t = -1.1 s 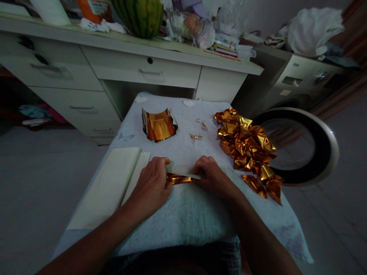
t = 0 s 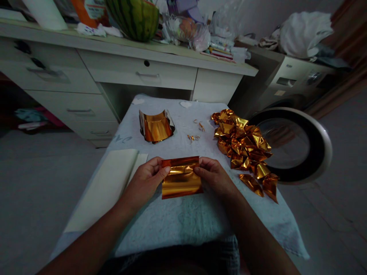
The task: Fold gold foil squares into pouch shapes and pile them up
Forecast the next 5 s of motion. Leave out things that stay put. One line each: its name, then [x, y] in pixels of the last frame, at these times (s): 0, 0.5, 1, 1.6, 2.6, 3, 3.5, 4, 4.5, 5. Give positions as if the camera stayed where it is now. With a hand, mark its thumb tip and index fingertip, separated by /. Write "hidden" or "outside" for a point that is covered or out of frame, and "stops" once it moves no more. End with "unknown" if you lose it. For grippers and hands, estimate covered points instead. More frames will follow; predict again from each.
gold foil sheet with white backing: [182, 176] [184, 169] [179, 161] [179, 169] [183, 173] [184, 172] [179, 171] stops
left hand: [173, 167]/[171, 168] [170, 172]/[172, 172] [179, 172]/[180, 165] [171, 167]/[168, 158] [173, 179]/[182, 176] [174, 182]/[184, 176] [164, 172]/[172, 160] [171, 177]/[170, 155] [168, 175]/[168, 159] [168, 175]/[168, 168]
right hand: [193, 168]/[192, 169] [193, 164]/[196, 166] [180, 182]/[175, 169] [193, 162]/[193, 166] [202, 177]/[191, 169] [196, 191]/[186, 184] [188, 179]/[186, 183] [189, 170]/[189, 173] stops

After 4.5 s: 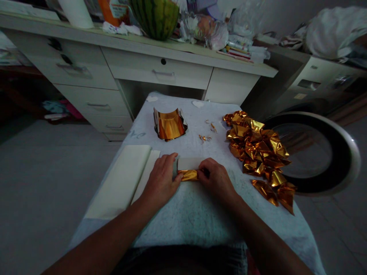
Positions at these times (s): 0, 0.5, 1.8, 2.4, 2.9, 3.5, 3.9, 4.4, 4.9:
left hand: [179, 173]/[180, 158] [178, 173]/[179, 167] [178, 171]/[179, 166] [178, 170]/[178, 166] [183, 172]/[187, 175] [194, 196]/[191, 178] [191, 195]/[193, 177] [189, 196]/[191, 176] [180, 198]/[182, 180]
right hand: [201, 171]/[200, 174] [201, 172]/[200, 174] [199, 169]/[200, 172] [199, 169]/[200, 172] [199, 169]/[200, 172] [204, 168]/[202, 164] [206, 168]/[204, 166] [198, 184]/[189, 173] [182, 200]/[182, 177]

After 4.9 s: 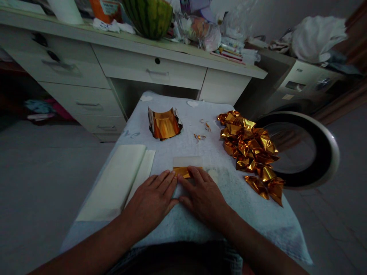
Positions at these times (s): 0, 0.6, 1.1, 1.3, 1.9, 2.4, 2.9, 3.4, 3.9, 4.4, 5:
left hand: [176, 196]/[178, 179] [175, 197]/[177, 181] [174, 198]/[177, 181] [177, 192]/[180, 183] [177, 177]/[182, 176] [180, 174]/[186, 170] [187, 184]/[188, 182] [186, 177]/[186, 181] [186, 176]/[187, 180] [185, 176]/[185, 179] [183, 177]/[185, 177]
right hand: [178, 198]/[177, 175] [195, 206]/[190, 178] [210, 197]/[205, 176] [209, 183]/[206, 177] [197, 174]/[193, 173] [194, 179]/[192, 178] [193, 181]/[193, 182] [195, 176]/[196, 178] [193, 174]/[196, 176] stops

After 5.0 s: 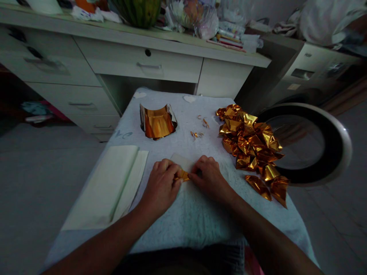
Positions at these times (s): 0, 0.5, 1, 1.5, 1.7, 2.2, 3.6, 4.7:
gold foil sheet with white backing: [183, 169] [183, 169] [184, 169] [186, 170] [186, 170] [186, 169] [184, 165] [186, 177]
left hand: [178, 179]/[181, 179] [179, 178]/[188, 175] [180, 178]/[189, 175] [178, 179]/[189, 175] [179, 179]/[189, 175] [180, 176]/[182, 157] [177, 166]/[174, 150] [184, 180]/[192, 176]
right hand: [190, 174]/[193, 176] [190, 174]/[194, 174] [186, 176]/[193, 174] [197, 174]/[200, 164] [201, 173]/[203, 163] [195, 173]/[199, 166] [195, 164]/[205, 147] [196, 169]/[191, 168]

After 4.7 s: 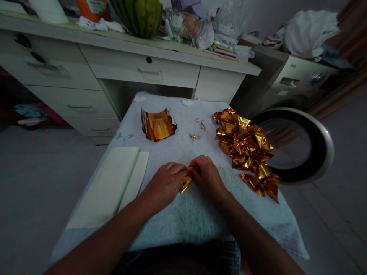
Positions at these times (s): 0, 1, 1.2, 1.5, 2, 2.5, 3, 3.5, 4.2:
gold foil sheet with white backing: [186, 176] [185, 170] stops
left hand: [184, 179]/[191, 176] [178, 187]/[186, 187] [178, 185]/[184, 188] [177, 189]/[180, 186] [176, 186]/[176, 189] [174, 184]/[174, 187] [175, 181]/[174, 185] [174, 182]/[174, 185] [173, 182]/[183, 179]
right hand: [194, 169]/[190, 168] [185, 188]/[182, 182] [186, 187]/[183, 183] [188, 183]/[184, 182] [187, 184]/[183, 183] [185, 180]/[185, 181] [185, 179]/[186, 181] [185, 180]/[186, 180] [187, 183]/[187, 178]

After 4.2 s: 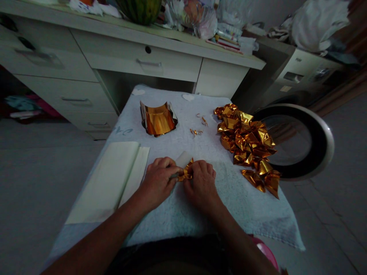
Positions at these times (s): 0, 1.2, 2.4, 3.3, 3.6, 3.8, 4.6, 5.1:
gold foil sheet with white backing: [185, 167] [185, 167] [187, 167] [183, 164] [183, 159] [182, 159] [180, 156] [183, 163]
left hand: [174, 177]/[184, 174] [174, 178]/[185, 173] [182, 175]/[184, 175] [179, 174]/[176, 147] [174, 161]/[160, 140] [170, 156]/[161, 150] [174, 160]/[173, 148] [175, 162]/[185, 154]
right hand: [188, 178]/[188, 174] [184, 177]/[189, 172] [195, 166]/[193, 165] [190, 164]/[188, 162] [190, 163]/[192, 159] [189, 164]/[195, 161] [186, 173]/[193, 146] [190, 175]/[182, 177]

